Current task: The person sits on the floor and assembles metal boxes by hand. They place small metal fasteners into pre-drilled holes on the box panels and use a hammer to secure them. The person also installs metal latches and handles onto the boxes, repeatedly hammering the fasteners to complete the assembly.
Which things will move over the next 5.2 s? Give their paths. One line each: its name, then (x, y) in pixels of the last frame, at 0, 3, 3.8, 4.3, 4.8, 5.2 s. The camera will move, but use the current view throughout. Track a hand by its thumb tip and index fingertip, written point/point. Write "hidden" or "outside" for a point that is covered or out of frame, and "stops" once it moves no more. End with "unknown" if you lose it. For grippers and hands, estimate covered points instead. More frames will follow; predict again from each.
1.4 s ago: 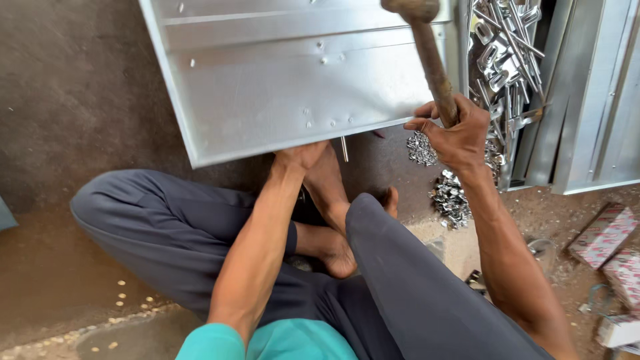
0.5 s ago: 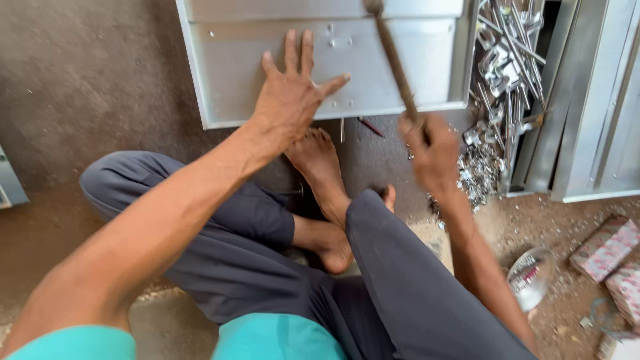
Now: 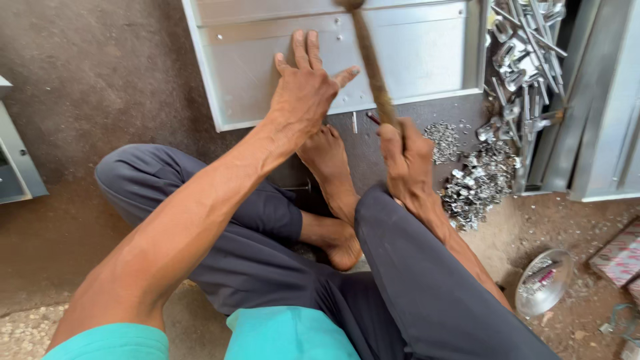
riveted sheet metal door panel: (335, 45) outside outside outside hidden hidden
flat sheet metal door panel: (612, 100) (612, 100) (634, 63) (596, 86) outside outside
wooden-handled hammer: (375, 80) (414, 118) stops
rectangular iron block: hidden (301, 12) outside (286, 74) (334, 75) (337, 85)
left hand: (317, 90)/(357, 60) outside outside (439, 69)/(439, 13) (282, 32)/(293, 31) (265, 47)/(274, 43)
right hand: (384, 129)/(381, 138) outside (553, 66)/(603, 59) (308, 129)/(315, 120) (327, 114)/(339, 70) (335, 110)/(379, 51)

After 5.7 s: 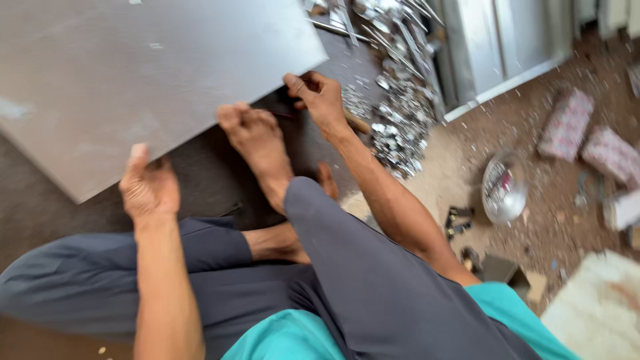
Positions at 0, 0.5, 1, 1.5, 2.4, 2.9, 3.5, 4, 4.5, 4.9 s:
flat sheet metal door panel: (150, 65) (176, 48) stops
wooden-handled hammer: (354, 123) (354, 123) (343, 80) (374, 123) (380, 157) stops
steel latch bolt with hasp: hidden hidden hidden hidden hidden hidden hidden (257, 45) (268, 35) (265, 19)
small steel guide bracket: hidden hidden hidden hidden hidden hidden hidden (134, 42) (134, 42) (160, 42)
small steel latch staple: hidden hidden hidden hidden hidden hidden (165, 64) (158, 79) stops
left hand: (141, 150)/(137, 140) (346, 108)/(344, 103) (300, 126)/(308, 115) (304, 96)/(314, 87) (349, 94)/(352, 91) (361, 108)/(356, 124) (182, 75)/(162, 37) (259, 43)/(246, 13) (171, 43)/(146, 23) (173, 54)/(172, 39)
right hand: (291, 81)/(292, 83) (359, 126)/(359, 111) (365, 98)/(375, 102) (387, 153)/(382, 151) (386, 158)/(395, 147) (383, 137)/(386, 133) (342, 14)/(344, 11) (268, 24)/(273, 4) (274, 54)/(266, 60) (271, 41)/(265, 56)

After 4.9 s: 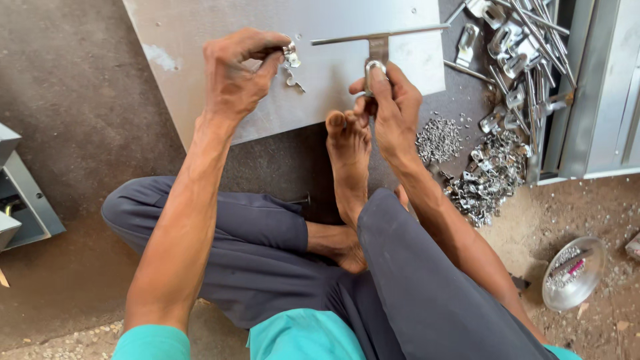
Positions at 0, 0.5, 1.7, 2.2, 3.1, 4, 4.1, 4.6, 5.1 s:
steel latch bolt with hasp: (378, 48) (384, 57) (336, 107) (313, 76) (310, 91) (310, 103) (312, 96) stops
small steel guide bracket: (290, 55) (343, 72) (336, 92) (314, 60) (296, 75) (297, 63) (299, 57) (290, 59) (284, 58)
small steel guide bracket: (294, 82) (294, 82) (315, 120) (286, 83) (307, 109) (308, 118) (310, 113) (304, 113) (302, 113)
left hand: (280, 53)/(287, 40) (297, 70)/(312, 49) (276, 86)/(265, 56) (313, 108)/(312, 95) (302, 116)/(299, 105) (305, 85)/(279, 34) (309, 99)/(287, 25) (309, 103)/(295, 34) (314, 99)/(289, 46)
right hand: (376, 70)/(363, 80) (400, 77)/(383, 79) (371, 121)/(350, 118) (334, 104)/(320, 86) (338, 104)/(326, 80) (456, 36)/(456, 25) (449, 59)/(451, 44) (449, 73)/(449, 63) (343, 108)/(342, 99)

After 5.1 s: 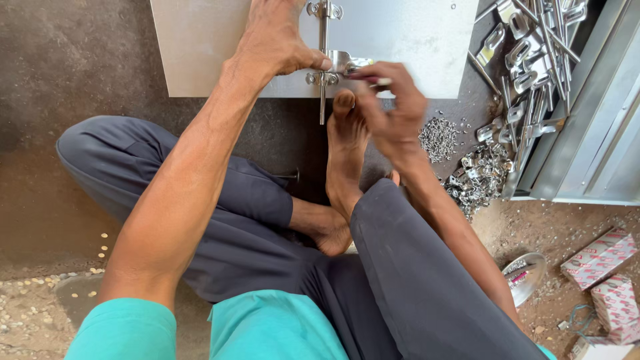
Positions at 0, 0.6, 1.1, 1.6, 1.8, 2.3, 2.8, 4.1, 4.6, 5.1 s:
red marking pen: (370, 79) (329, 83) (303, 85) (342, 15) (332, 11) (307, 7) (371, 58) (379, 74) (379, 60) (389, 122)
steel latch bolt with hasp: (328, 62) (318, 62) (317, 58) (314, 61) (313, 62) (313, 56) (309, 64) (327, 63) (327, 60) (330, 74)
small steel guide bracket: (324, 10) (320, 10) (321, 10) (321, 10) (321, 11) (317, 8) (311, 13) (332, 9) stops
left hand: (329, 67)/outside (329, 67)/(309, 8) (328, 64)/(308, 11) unknown
right hand: (366, 83)/(367, 73) (339, 88)/(340, 73) (319, 94)/(314, 78) (355, 16)/(353, 8) (348, 15)/(347, 4) (325, 14)/(320, 4) (382, 53)/(378, 49) (363, 81)/(363, 68) (366, 69)/(365, 57) (384, 133)/(394, 109)

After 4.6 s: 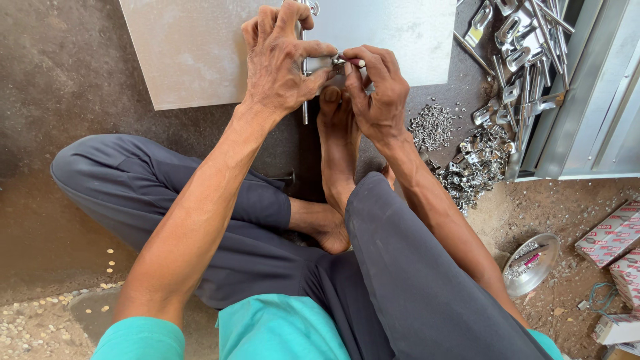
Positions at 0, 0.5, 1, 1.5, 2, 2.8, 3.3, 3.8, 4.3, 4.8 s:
flat sheet metal door panel: (295, 28) (295, 28) (295, 28) (299, 27) (321, 32) (280, 14) stops
wooden-handled hammer: (411, 180) (411, 180) (411, 180) (411, 180) (411, 180) (425, 188) (422, 129) (424, 125) (473, 113) (448, 133)
red marking pen: (352, 62) (375, 120) (410, 104) stops
steel latch bolt with hasp: (305, 64) (306, 79) (277, 117) (360, 128) stops
small steel guide bracket: (311, 8) (311, 11) (296, 127) (297, 114) stops
small steel latch staple: (338, 63) (335, 63) (389, 97) (406, 89) stops
round-headed steel punch: (283, 178) (283, 178) (283, 178) (283, 178) (283, 178) (270, 68) (329, 50) (332, 46) (347, 31) (352, 44)
left hand: (335, 73)/(332, 52) (308, 47)/outside (286, 131)/(294, 109) (220, 34)/(238, 40) (261, 86)/(263, 74) (289, 93)/(289, 83) (330, 52)/(330, 44) (325, 52)/(331, 41) (342, 43)/(343, 35) (341, 51)/(342, 42)
right hand: (352, 67)/(349, 55) (377, 130)/(385, 104) (384, 104)/(389, 98) (471, 36)/(457, 55) (447, 62)/(439, 69) (420, 202)/(429, 190) (426, 181)/(424, 157) (420, 169)/(419, 151) (449, 171)/(450, 149) (425, 173)/(428, 154)

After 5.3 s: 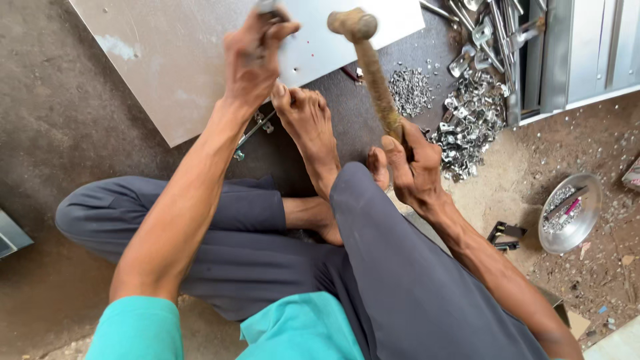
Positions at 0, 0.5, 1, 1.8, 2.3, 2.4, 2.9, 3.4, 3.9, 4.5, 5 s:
flat sheet metal door panel: (230, 40) (230, 40) (230, 40) (230, 40) (229, 35) (246, 32) (251, 30) stops
wooden-handled hammer: (378, 90) (406, 88) (386, 88) (368, 90) outside (387, 10) (316, 50) (320, 32) (357, 17) (346, 56) (384, 143)
round-headed steel punch: (266, 14) (300, 15) (290, 17) (312, 39) (114, 90) (123, 64) (236, 1) outside outside outside (256, 170)
left hand: (286, 21)/(284, 14) (302, 27)/(303, 15) (302, 23)/(302, 21) (306, 47)/(303, 31) (131, 77)/(133, 68) (151, 59)/(156, 49) (248, 8)/outside (254, 6)/outside (275, 1)/outside outside (265, 168)/(254, 156)
right hand: (387, 138)/(391, 115) (406, 131)/(407, 109) (395, 135)/(398, 111) (391, 131)/(392, 116) (403, 33)/(426, 24) (398, 59)/(405, 58) (348, 102)/(351, 91) (357, 87)/(357, 67) (381, 94)/(383, 74) (375, 113)/(375, 86) (408, 164)/(416, 146)

